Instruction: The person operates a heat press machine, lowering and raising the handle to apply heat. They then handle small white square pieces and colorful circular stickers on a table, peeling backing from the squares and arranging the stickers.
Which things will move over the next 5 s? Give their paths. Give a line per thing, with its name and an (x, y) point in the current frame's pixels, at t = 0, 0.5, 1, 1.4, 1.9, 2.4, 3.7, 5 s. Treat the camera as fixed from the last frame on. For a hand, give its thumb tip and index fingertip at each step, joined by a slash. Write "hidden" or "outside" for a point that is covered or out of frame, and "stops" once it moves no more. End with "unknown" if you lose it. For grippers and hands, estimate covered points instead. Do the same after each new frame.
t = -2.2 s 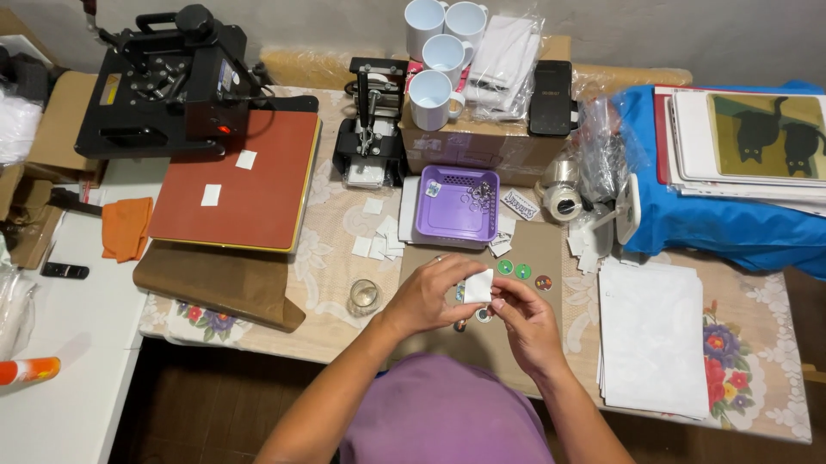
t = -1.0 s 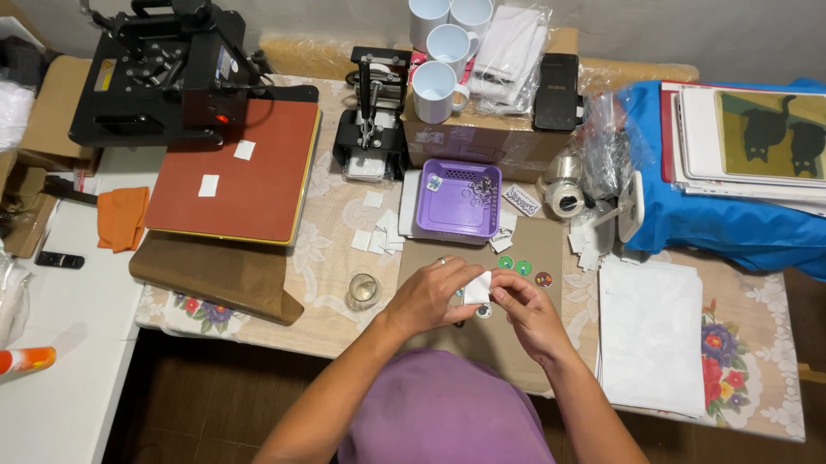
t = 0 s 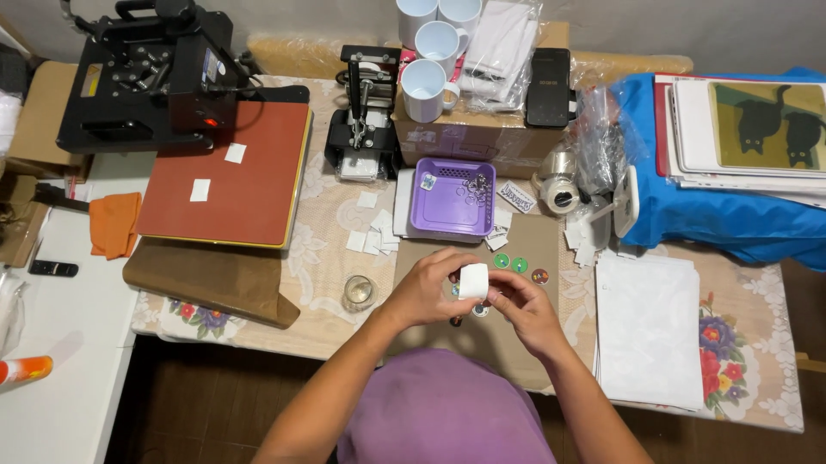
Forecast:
white paper square: (474, 281) (472, 299) (462, 307) (455, 306) (447, 307) (420, 321) hidden hidden
dark gray oblong tag: hidden hidden hidden hidden (466, 310) (437, 300) stops
left hand: (480, 301)/(482, 263) (463, 315)/(481, 284) (455, 321)/(475, 291) (455, 323)/(464, 290) (437, 291)/(439, 291) (408, 310)/(410, 311) (437, 329)/(439, 329) (246, 253)/(246, 252)
right hand: (487, 292)/(482, 273) (479, 300)/(476, 294) (463, 309)/(463, 308) (460, 310)/(461, 309) (470, 314)/(471, 313) (445, 304)/(448, 299) (541, 299)/(545, 293) (322, 299)/(320, 292)

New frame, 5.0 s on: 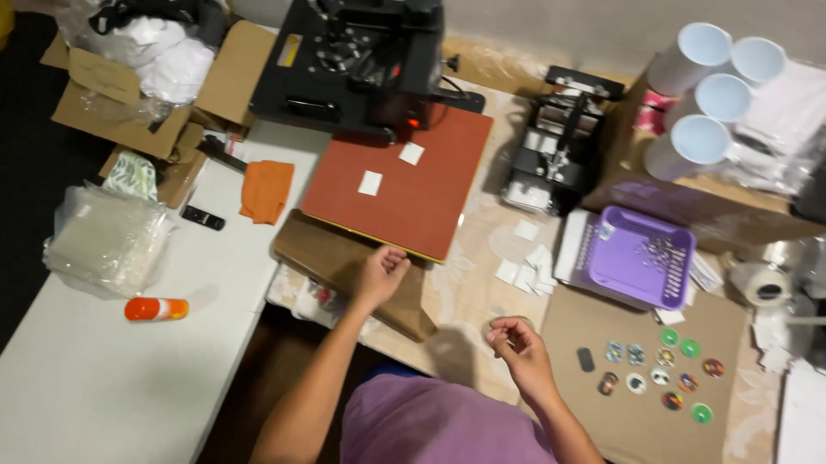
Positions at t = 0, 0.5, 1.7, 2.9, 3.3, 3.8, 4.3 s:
white paper square: (370, 183) (370, 183) (579, 350) (772, 447) (764, 447) (765, 440) (750, 438)
left hand: (407, 260)/(404, 258) (364, 207)/(374, 168) (566, 389)/(587, 321) outside/(820, 434) outside/(800, 420) outside/(809, 414) (770, 461)/(781, 404)
right hand: (494, 336)/(492, 328) (436, 326)/(438, 324) (562, 373)/(595, 335) outside (777, 453)/outside (785, 448)/(811, 463) outside

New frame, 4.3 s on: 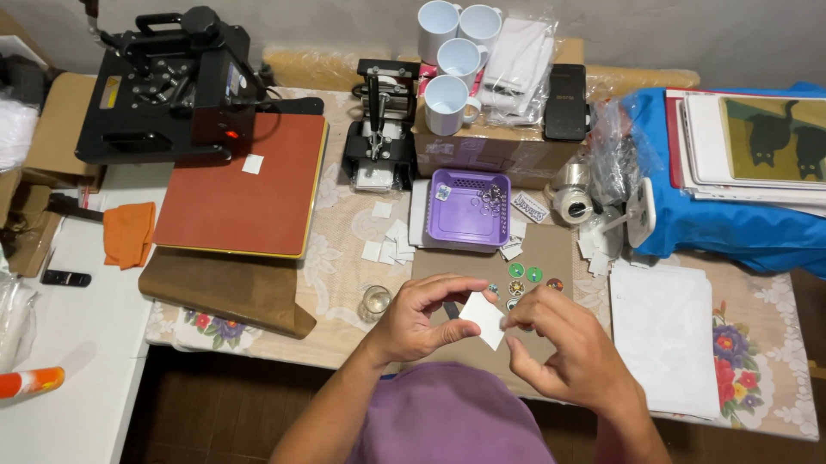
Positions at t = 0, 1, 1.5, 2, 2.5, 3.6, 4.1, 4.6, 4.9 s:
white paper square: (483, 320) (429, 325) (440, 318) (452, 309) (452, 303) (464, 292) (462, 283) (467, 287) (440, 281)
left hand: (479, 330)/(487, 284) (404, 313)/(436, 297) (409, 300)/(441, 286) (425, 292)/(450, 279) (427, 293)/(448, 268) (444, 277)/(461, 263) (443, 279)/(452, 256) (462, 297)/(470, 265) (438, 287)/(440, 257)
right hand: (508, 335)/(507, 328) (439, 342)/(443, 350) (458, 341)/(455, 351) (454, 346)/(458, 345) (464, 325)/(465, 325) (452, 317)/(474, 308) (448, 321)/(478, 300) (470, 315)/(481, 279) (462, 311)/(470, 289)

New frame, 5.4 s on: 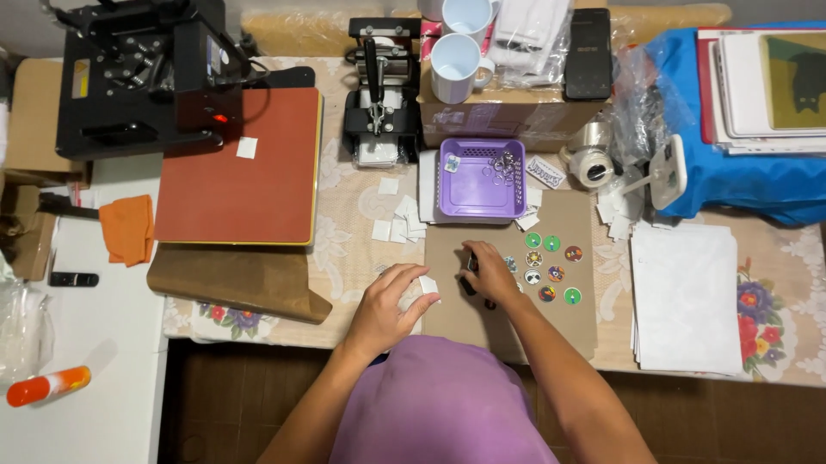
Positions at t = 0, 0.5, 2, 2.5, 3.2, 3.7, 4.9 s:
white paper square: (429, 286) (454, 292) (567, 289) hidden hidden hidden hidden
white paper square: (246, 147) (246, 147) (246, 147) (246, 147) (246, 147) (246, 147) (291, 159)
left hand: (433, 294)/(428, 269) (461, 302)/(454, 277) (557, 270)/(554, 268) (526, 298)/(521, 295) (297, 237)/(292, 240) (266, 155)/(246, 155) (303, 170)/(278, 158)
right hand: (463, 274)/(463, 243) (457, 309)/(470, 270) (579, 295)/(579, 291) (611, 238)/(622, 246) (391, 285)/(399, 275) (339, 308)/(346, 301) (407, 284)/(409, 276)

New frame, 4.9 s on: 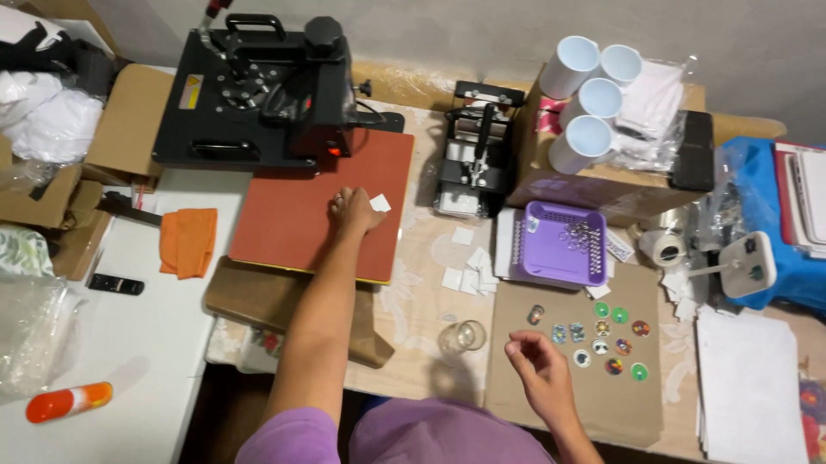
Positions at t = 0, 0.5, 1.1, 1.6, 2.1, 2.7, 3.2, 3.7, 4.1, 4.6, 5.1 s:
white paper square: (379, 202) (606, 325) (696, 379) (730, 391) (734, 403) (758, 410) (745, 400) (748, 400) (747, 405) (753, 404) (740, 396)
left hand: (389, 214)/(364, 199) (594, 342)/(595, 320) (695, 399)/(686, 358) (698, 383)/(694, 390) (704, 406)/(695, 380) (723, 418)/(703, 379) (723, 412)/(697, 372) (731, 412)/(707, 370) (729, 417)/(704, 372) (728, 413)/(699, 369) (730, 403)/(713, 371)
right hand: (511, 347)/(510, 340) (637, 376)/(651, 333) (686, 394)/(695, 362) (732, 388)/(737, 368) (751, 445)/(781, 423) (753, 421)/(771, 423) (734, 412)/(753, 414) (738, 409)/(758, 409) (743, 414)/(757, 418) (743, 419)/(765, 410) (739, 414)/(746, 379)

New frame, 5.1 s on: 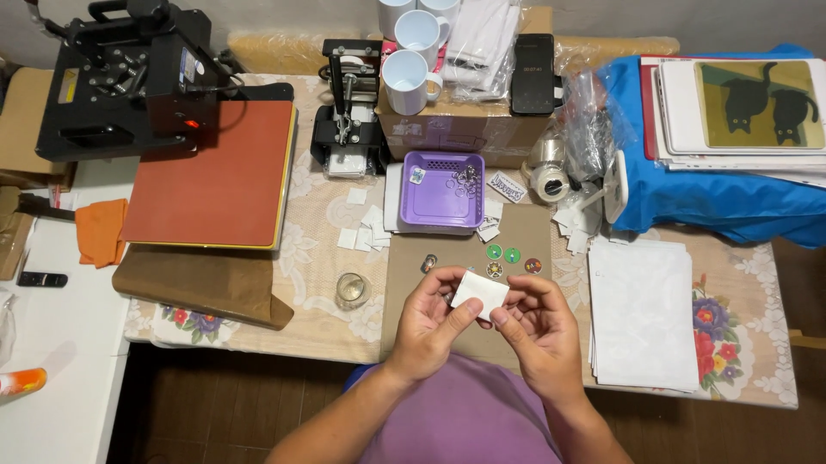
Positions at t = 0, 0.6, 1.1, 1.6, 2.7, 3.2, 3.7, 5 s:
white paper square: (480, 295) (478, 314) (478, 314) (478, 314) (477, 307) (470, 300) (471, 303) (444, 278)
left hand: (477, 304)/(473, 277) (476, 314)/(492, 289) (479, 316)/(491, 294) (480, 320)/(492, 297) (481, 318)/(486, 300) (473, 299)/(481, 274) (477, 302)/(484, 274) (458, 293)/(445, 265)
right hand: (497, 315)/(509, 282) (487, 336)/(490, 325) (485, 334)/(489, 333) (488, 335)/(490, 328) (491, 321)/(498, 327) (492, 310)/(492, 313) (488, 311)/(486, 314) (475, 307)/(488, 285)

